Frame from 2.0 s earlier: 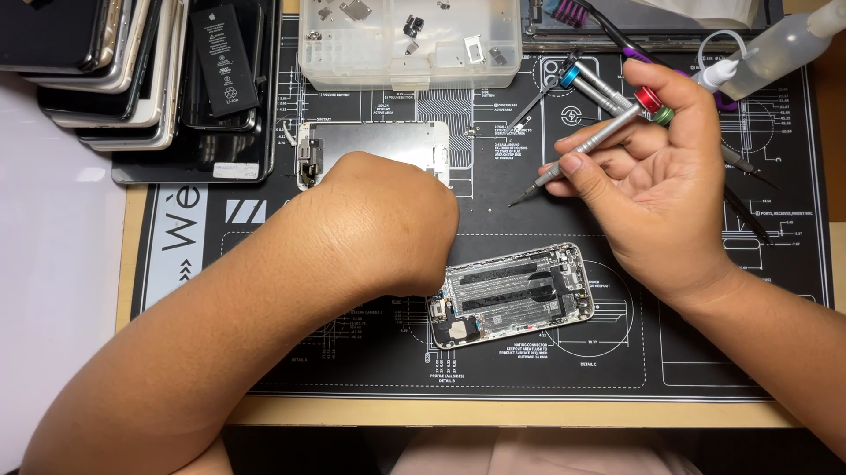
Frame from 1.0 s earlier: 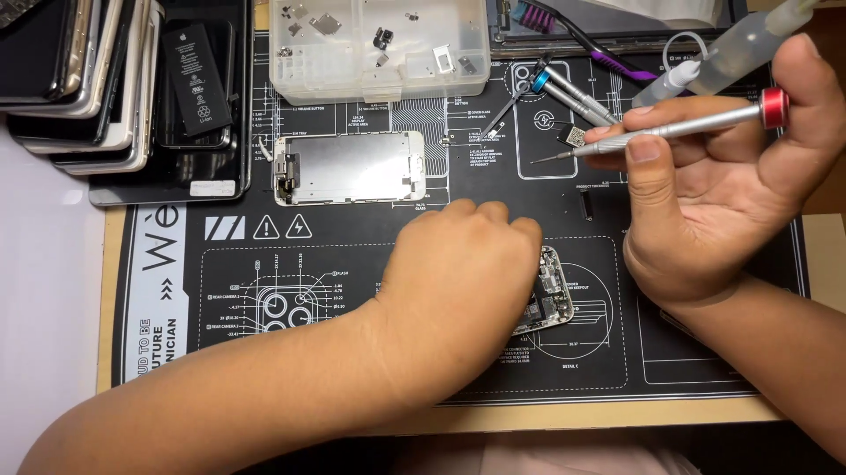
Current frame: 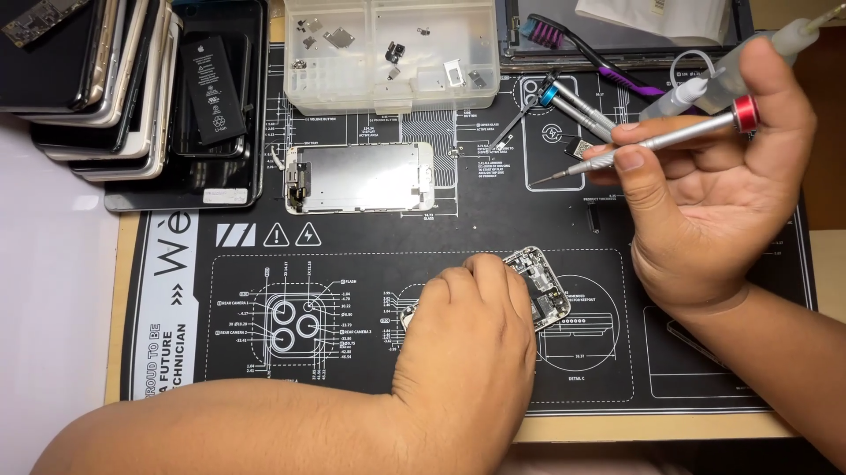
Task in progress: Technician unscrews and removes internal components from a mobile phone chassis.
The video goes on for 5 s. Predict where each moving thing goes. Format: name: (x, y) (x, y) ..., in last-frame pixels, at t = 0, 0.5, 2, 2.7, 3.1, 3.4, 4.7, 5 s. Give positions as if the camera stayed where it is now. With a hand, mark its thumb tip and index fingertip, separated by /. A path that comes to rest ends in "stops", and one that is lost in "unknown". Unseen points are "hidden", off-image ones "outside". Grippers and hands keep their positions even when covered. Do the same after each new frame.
silver screwdriver with red cap: (652, 144) (642, 154) (575, 225) (555, 246) (550, 252) (551, 255) hidden hidden
open phone chassis: (505, 298) (507, 286) (506, 283) stops
left hand: (509, 333)/(483, 297) (523, 326)/(505, 247) (510, 314)/(506, 243) (508, 311)/(507, 240) (501, 302)/(497, 240) (501, 307)/(501, 240) (500, 297)/(497, 237) (507, 293)/(501, 239)
right hand: (626, 145)/(754, 61) (614, 147)/(635, 151) (598, 265)/(569, 199) (594, 312)/(574, 243) (592, 333)/(569, 261) (591, 333)/(570, 260) (596, 331)/(560, 259) (564, 301)/(552, 255)

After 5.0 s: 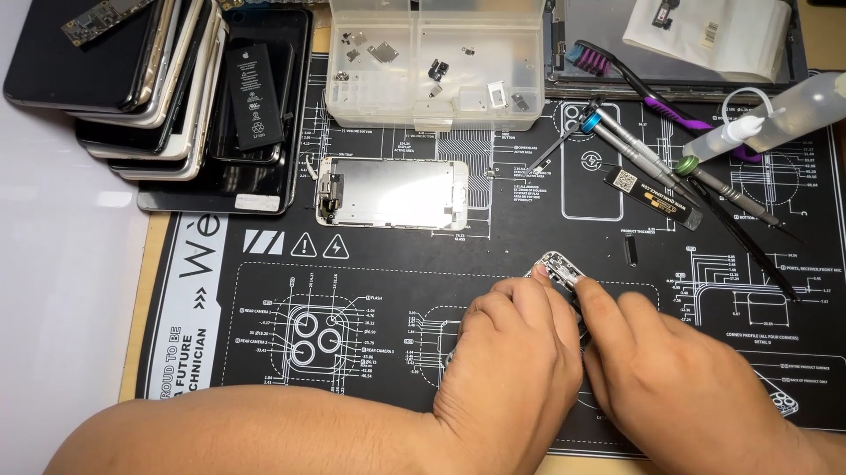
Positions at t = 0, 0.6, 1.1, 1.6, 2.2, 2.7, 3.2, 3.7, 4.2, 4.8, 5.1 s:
silver screwdriver with red cap: hidden (589, 290) (600, 294) (583, 284) (599, 292) (580, 285) (581, 282) (578, 284) (585, 286) (595, 290) (606, 278)
left hand: (540, 323)/(536, 266) (540, 325)/(537, 261) (549, 325)/(540, 260) (547, 329)/(542, 261) (550, 334)/(542, 262) (548, 332)/(542, 263) (545, 334)/(544, 265) (542, 334)/(541, 265) (551, 343)/(531, 270) (552, 346)/(534, 268) (561, 346)/(521, 283)
right hand: (596, 333)/(587, 285) (611, 306)/(608, 294) (599, 308)/(609, 288) (604, 297)/(605, 289) (593, 295)/(609, 289) (597, 292)/(609, 292) (592, 290)/(627, 309) (594, 292)/(622, 315) (592, 293)/(621, 311) (600, 292)/(628, 309) (618, 282)/(623, 282)

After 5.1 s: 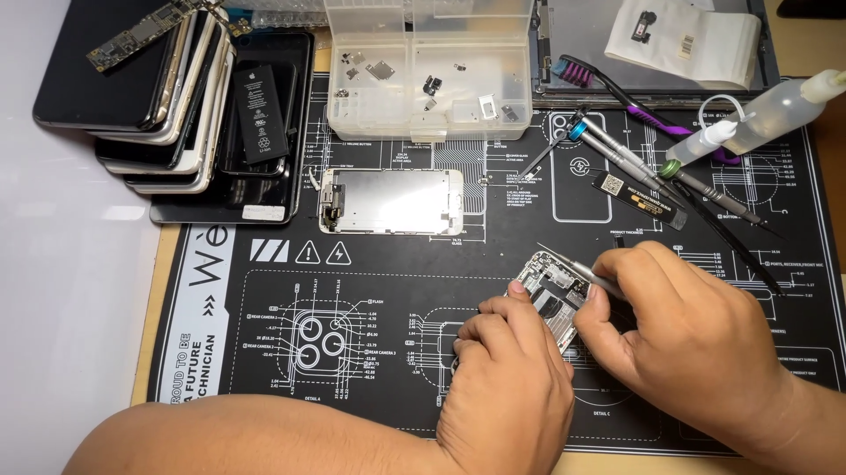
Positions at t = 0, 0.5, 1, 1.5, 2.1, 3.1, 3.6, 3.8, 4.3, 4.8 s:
silver screwdriver with red cap: (595, 277) (580, 263) (554, 271) (551, 276) (553, 273) (551, 284) (557, 279) (557, 279) (554, 278) (557, 269)
left hand: (555, 344)/(516, 284) (529, 347)/(522, 282) (546, 351)/(520, 281) (541, 352)/(522, 283) stops
right hand: (606, 280)/(611, 280) (599, 270)/(589, 263) (576, 285)/(563, 258) (574, 284)/(562, 268) (579, 282)/(561, 261) (581, 293)/(562, 275) (585, 291)/(566, 270) (586, 290)/(567, 270) (582, 291)/(565, 265) (584, 279)/(567, 257)

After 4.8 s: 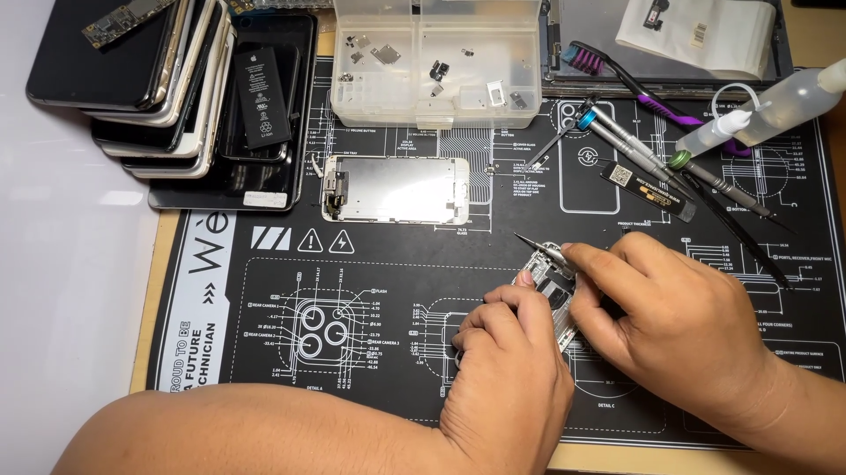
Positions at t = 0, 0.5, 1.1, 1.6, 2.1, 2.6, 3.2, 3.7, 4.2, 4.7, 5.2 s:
silver screwdriver with red cap: (563, 260) (577, 261) (586, 293) (573, 288) (571, 287) (570, 286) (571, 285) (574, 262) (583, 246) (591, 252) (592, 248)
left hand: (543, 346)/(531, 274) (540, 341)/(526, 271) (525, 333)/(526, 271) (542, 343)/(522, 269) (541, 344)/(523, 268) (541, 344)/(523, 268) (537, 340)/(525, 268) (535, 341)/(526, 267) (530, 340)/(527, 269) stops
right hand: (591, 270)/(574, 247) (597, 274)/(581, 247) (628, 344)/(612, 290) (624, 326)/(595, 288) (619, 328)/(594, 288) (612, 329)/(590, 288) (609, 329)/(590, 288) (620, 294)/(594, 256) (615, 277)/(583, 235) (621, 282)/(583, 238) (613, 270)/(585, 228)

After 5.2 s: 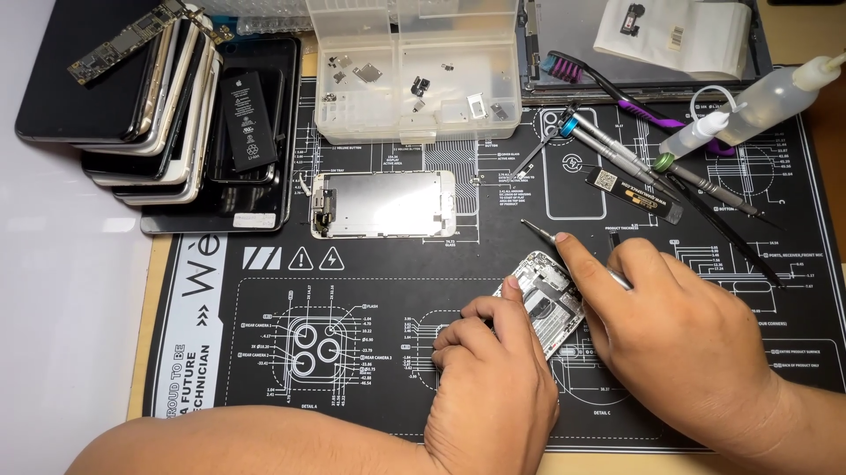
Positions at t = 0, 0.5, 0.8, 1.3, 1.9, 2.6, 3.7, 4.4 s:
silver screwdriver with red cap: (576, 255) (575, 257) (567, 245) (581, 252) (581, 255) (580, 254) (548, 284) (546, 285)
left hand: (516, 349)/(515, 280) (516, 349)/(514, 278) (516, 349)/(515, 277) (518, 348)/(514, 279) (514, 348)/(515, 279) (515, 348)/(515, 279) (537, 358)/(511, 278) (520, 349)/(511, 278)
right hand: (598, 276)/(569, 236) (609, 280)/(567, 243) (612, 273)/(573, 232) (615, 280)/(571, 234) (607, 281)/(567, 239) (604, 285)/(571, 235) (592, 321)/(569, 287) (586, 322)/(564, 291)

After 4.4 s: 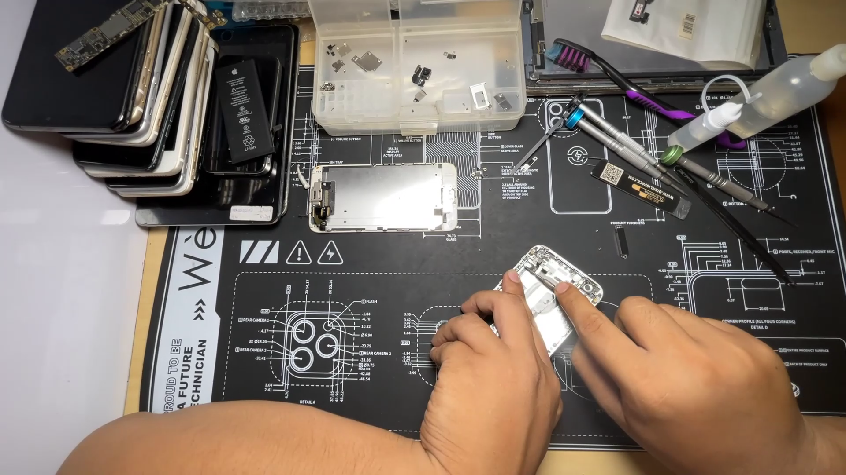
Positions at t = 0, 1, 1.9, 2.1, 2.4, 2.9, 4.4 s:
silver screwdriver with red cap: (549, 281) (547, 280) (546, 281) (551, 270) (554, 247) (552, 248) (556, 261)
right hand: (589, 319)/(567, 287) (587, 324)/(565, 289) (588, 322)/(565, 288) (589, 312)/(572, 279) (590, 284)/(574, 248) (587, 294)/(572, 249) (591, 302)/(573, 266)

